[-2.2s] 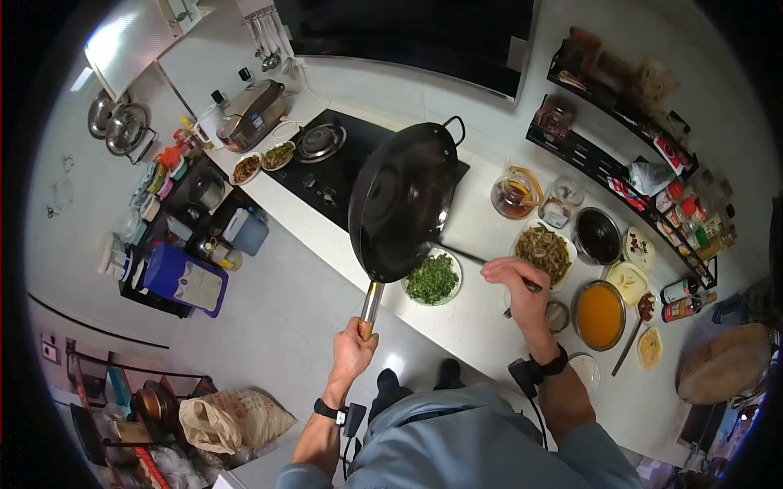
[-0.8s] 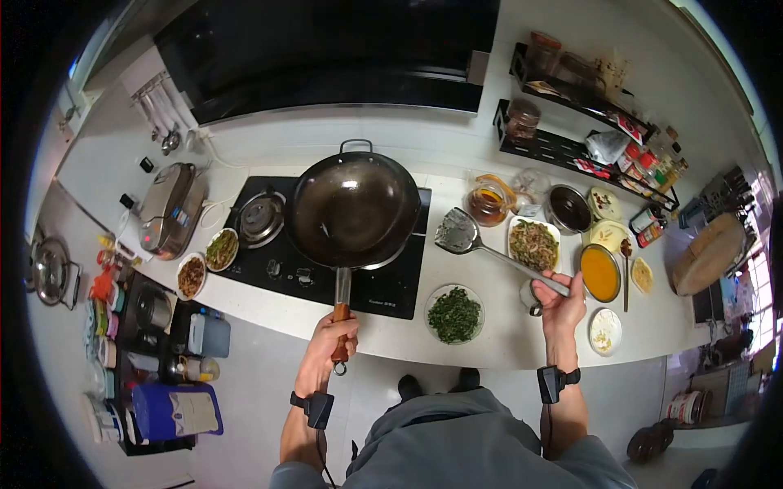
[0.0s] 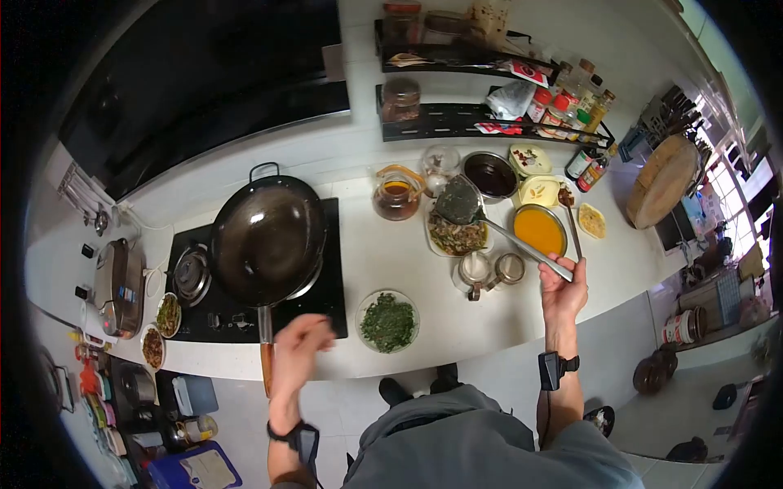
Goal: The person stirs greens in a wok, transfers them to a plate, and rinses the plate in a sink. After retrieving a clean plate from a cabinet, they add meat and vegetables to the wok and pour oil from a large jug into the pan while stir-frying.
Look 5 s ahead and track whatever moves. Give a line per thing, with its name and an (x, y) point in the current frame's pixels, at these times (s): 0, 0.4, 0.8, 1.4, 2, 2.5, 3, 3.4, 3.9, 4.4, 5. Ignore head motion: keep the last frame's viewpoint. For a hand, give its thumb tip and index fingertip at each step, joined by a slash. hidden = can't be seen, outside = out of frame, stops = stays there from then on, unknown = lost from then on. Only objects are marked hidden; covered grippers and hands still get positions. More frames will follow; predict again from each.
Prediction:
metal spatula: (504, 232) (556, 241) (575, 244) (555, 236) (470, 206) (342, 213) (291, 212) (287, 231) (283, 227) (275, 204) (248, 231)
sauce-stained square plate with fish print: (458, 232) (458, 232) (459, 225) (455, 220) (342, 228) (241, 230) (247, 233) (246, 228) (245, 228) (230, 216) (232, 224)
left hand: (323, 326)/(326, 322) (437, 253)/(438, 256) (442, 245)/(443, 245) (434, 244)/(437, 247) (319, 266)/(325, 264) (216, 250)/(213, 246) (220, 245)/(217, 236) (218, 242)/(217, 236) (220, 244)/(219, 236) (201, 231)/(197, 220) (206, 247)/(202, 236)
right hand: (585, 260)/(561, 260) (625, 275)/(608, 273) (635, 276)/(620, 275) (623, 260)/(607, 261) (563, 209)/(549, 218) (411, 219)/(391, 229) (328, 234)/(314, 240) (318, 258)/(311, 259) (306, 244)/(301, 248) (312, 229)/(302, 232) (288, 257)/(277, 261)

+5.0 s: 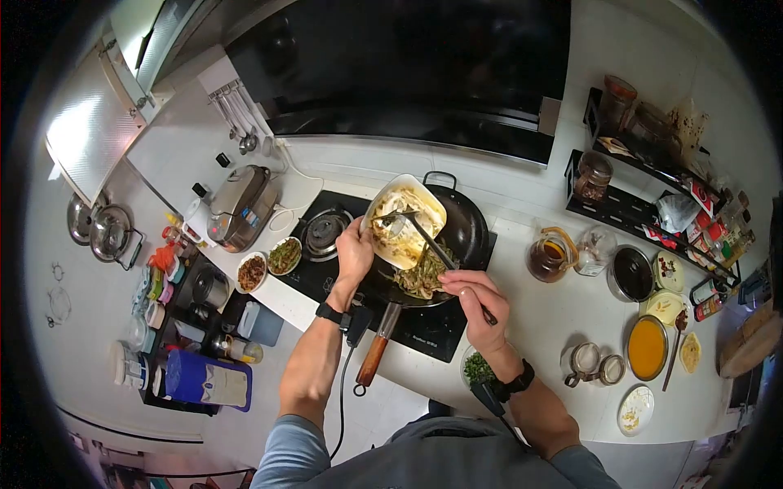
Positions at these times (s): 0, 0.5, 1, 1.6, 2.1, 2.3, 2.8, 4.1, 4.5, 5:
metal spatula: (436, 248) (453, 271) (447, 255) (449, 271) (445, 254) (452, 279) (458, 301) (455, 293) (445, 321) (445, 321)
sauce-stained square plate with fish print: (404, 221) (404, 217) (410, 220) (403, 220) (398, 220) (393, 219) (377, 211) (363, 220) (383, 224) (469, 253)
left hand: (368, 228)/(367, 217) (365, 225)/(364, 212) (373, 225)/(373, 211) (365, 227)/(365, 214) (360, 227)/(360, 214) (355, 226)/(354, 213) (337, 230)/(335, 216) (336, 250)/(339, 243) (352, 254)/(353, 244) (424, 275)/(430, 262)
right hand: (463, 289)/(451, 287) (471, 290)/(463, 291) (461, 289)/(457, 287) (457, 298)/(454, 296) (452, 291)/(449, 287) (459, 302)/(457, 297) (474, 329)/(470, 328) (443, 339)/(447, 322) (455, 354)/(433, 332) (541, 396)/(547, 376)

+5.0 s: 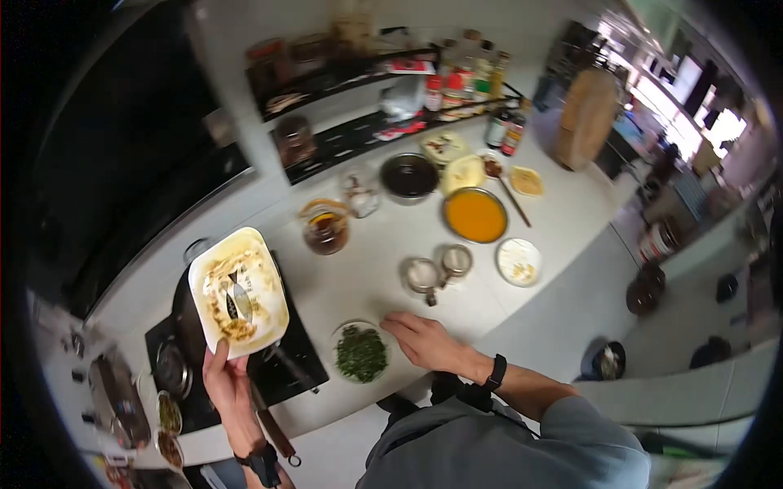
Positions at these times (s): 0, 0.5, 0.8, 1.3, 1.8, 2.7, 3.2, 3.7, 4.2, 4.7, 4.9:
sauce-stained square plate with fish print: (239, 292) (437, 294) (549, 279) (614, 245) (650, 209) (635, 156) (619, 148) (609, 148) stops
blue and white dishcloth: hidden hidden hidden (634, 173) (634, 173) (634, 173) (634, 173) (634, 173) (632, 166) (650, 163) (649, 163)
left hand: (220, 340)/(219, 326) (412, 333)/(410, 317) (531, 301)/(528, 294) (603, 245)/(599, 244) (641, 204)/(640, 206) (633, 159)/(631, 159) (619, 152)/(616, 153) (618, 154)/(616, 156) (636, 170)/(631, 165) (649, 170)/(645, 166) (649, 180)/(646, 180)
right hand: (401, 339)/(384, 323) (522, 348)/(515, 338) (588, 343)/(585, 338) (627, 324)/(625, 320) (653, 297)/(651, 298) (663, 224)/(661, 225) (667, 205)/(665, 207) (661, 182)/(659, 183) (654, 174)/(651, 174) stops

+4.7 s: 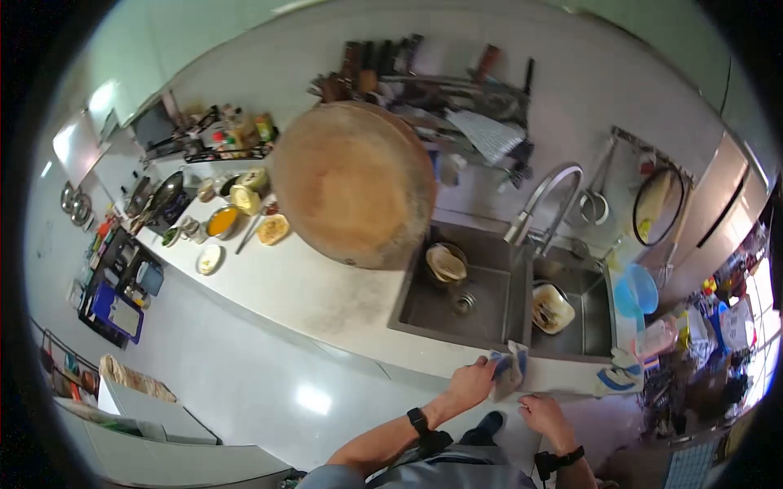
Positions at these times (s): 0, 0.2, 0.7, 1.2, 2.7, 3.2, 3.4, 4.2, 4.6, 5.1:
clean white square plate with fish print: hidden hidden hidden hidden (198, 28) (216, 24) (204, 25) (178, 11) (217, 59) (351, 210)
pale green cabinet door: hidden (200, 33) (200, 33) (200, 33) (95, 99) (101, 115) (102, 113) (95, 102) (126, 74) (198, 39)
left hand: (492, 377)/(492, 362) (428, 379)/(423, 372) (259, 307)/(256, 300) (188, 124)/(183, 102) (107, 131)/(103, 132) (108, 132)/(107, 130) (104, 132)/(104, 128) (103, 135)/(101, 133) (119, 117)/(111, 121) (207, 81)/(196, 65)
right hand: (522, 409)/(521, 402) (472, 390)/(472, 381) (331, 304)/(324, 295) (251, 126)/(245, 115) (207, 19)/(214, 13) (231, 10)/(235, 5) (220, 13)/(224, 3) (198, 1)/outside (231, 78)/(246, 65) (387, 274)/(388, 264)

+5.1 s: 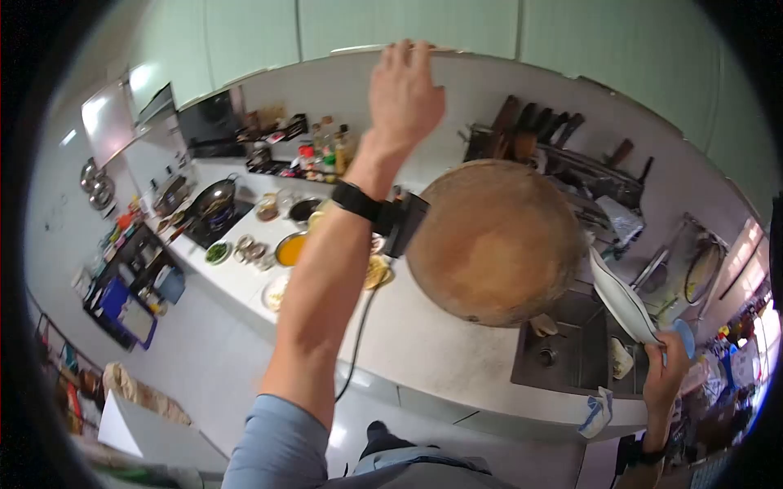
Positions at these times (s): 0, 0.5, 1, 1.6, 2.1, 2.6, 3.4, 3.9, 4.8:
clean white square plate with fish print: (624, 300) (448, 344) (253, 364) (211, 334) (222, 289) (240, 276) (241, 261) stops
pale green cabinet door: (410, 24) (355, 49) hidden hidden hidden hidden hidden hidden hidden
small glass seasoning jar with handle: (245, 246) (245, 246) (245, 246) (245, 246) (251, 238) (271, 216) (281, 219) stops
small glass seasoning jar with brown rim: (258, 253) (258, 253) (258, 253) (258, 253) (264, 244) (273, 238) (286, 230) stops
left hand: (439, 90)/(428, 60) (390, 349)/(412, 368) (236, 385)/(246, 386) (192, 345)/(199, 345) (202, 292)/(207, 294) (218, 275)/(224, 279) (222, 261)/(220, 270) (200, 257)/(203, 260) (197, 269)/(197, 270)
right hand: (652, 346)/(655, 340) (479, 379)/(480, 373) (258, 376)/(254, 369) (238, 268)/(227, 256) (247, 242)/(236, 237) (255, 224)/(250, 211) (232, 247)/(232, 239) (227, 241)/(228, 242) (216, 238)/(215, 238)

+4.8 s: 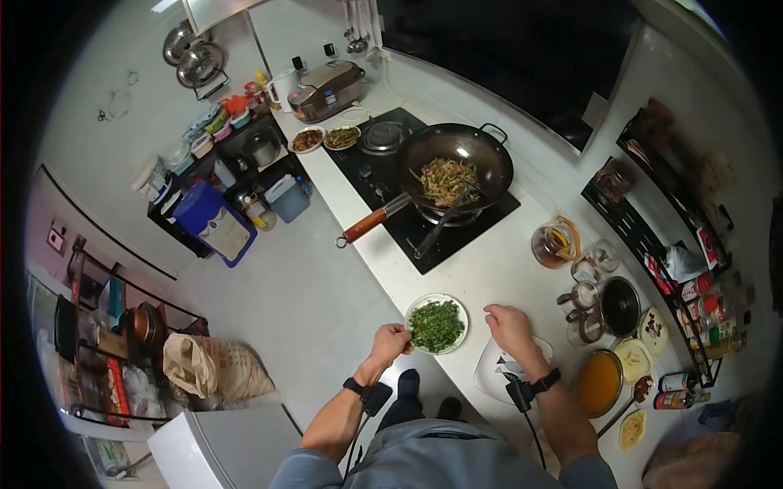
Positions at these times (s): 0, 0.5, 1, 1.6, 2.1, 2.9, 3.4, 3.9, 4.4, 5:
metal spatula: (443, 222) (443, 222) (443, 222) (443, 222) (443, 222) (443, 222) (443, 222) (443, 222) (443, 222) (436, 184)
round plate of chopped greens: (436, 324) (367, 364) (286, 319) (272, 245) (291, 188) (309, 161) stops
left hand: (410, 333)/(412, 338) (346, 382)/(350, 384) (269, 337)/(272, 339) (255, 261)/(256, 263) (274, 199)/(274, 201) (293, 165)/(296, 168) (295, 160)/(299, 167) (304, 199)/(304, 207) (359, 213)/(368, 225) (371, 220)/(375, 227)
right hand: (490, 316)/(485, 312) (452, 338)/(449, 337) (346, 317)/(346, 317) (289, 222)/(288, 218) (304, 182)/(303, 177) (303, 173)/(308, 166) (302, 174)/(309, 170) (325, 157)/(329, 149) (430, 234)/(431, 205) (409, 189)/(415, 177)

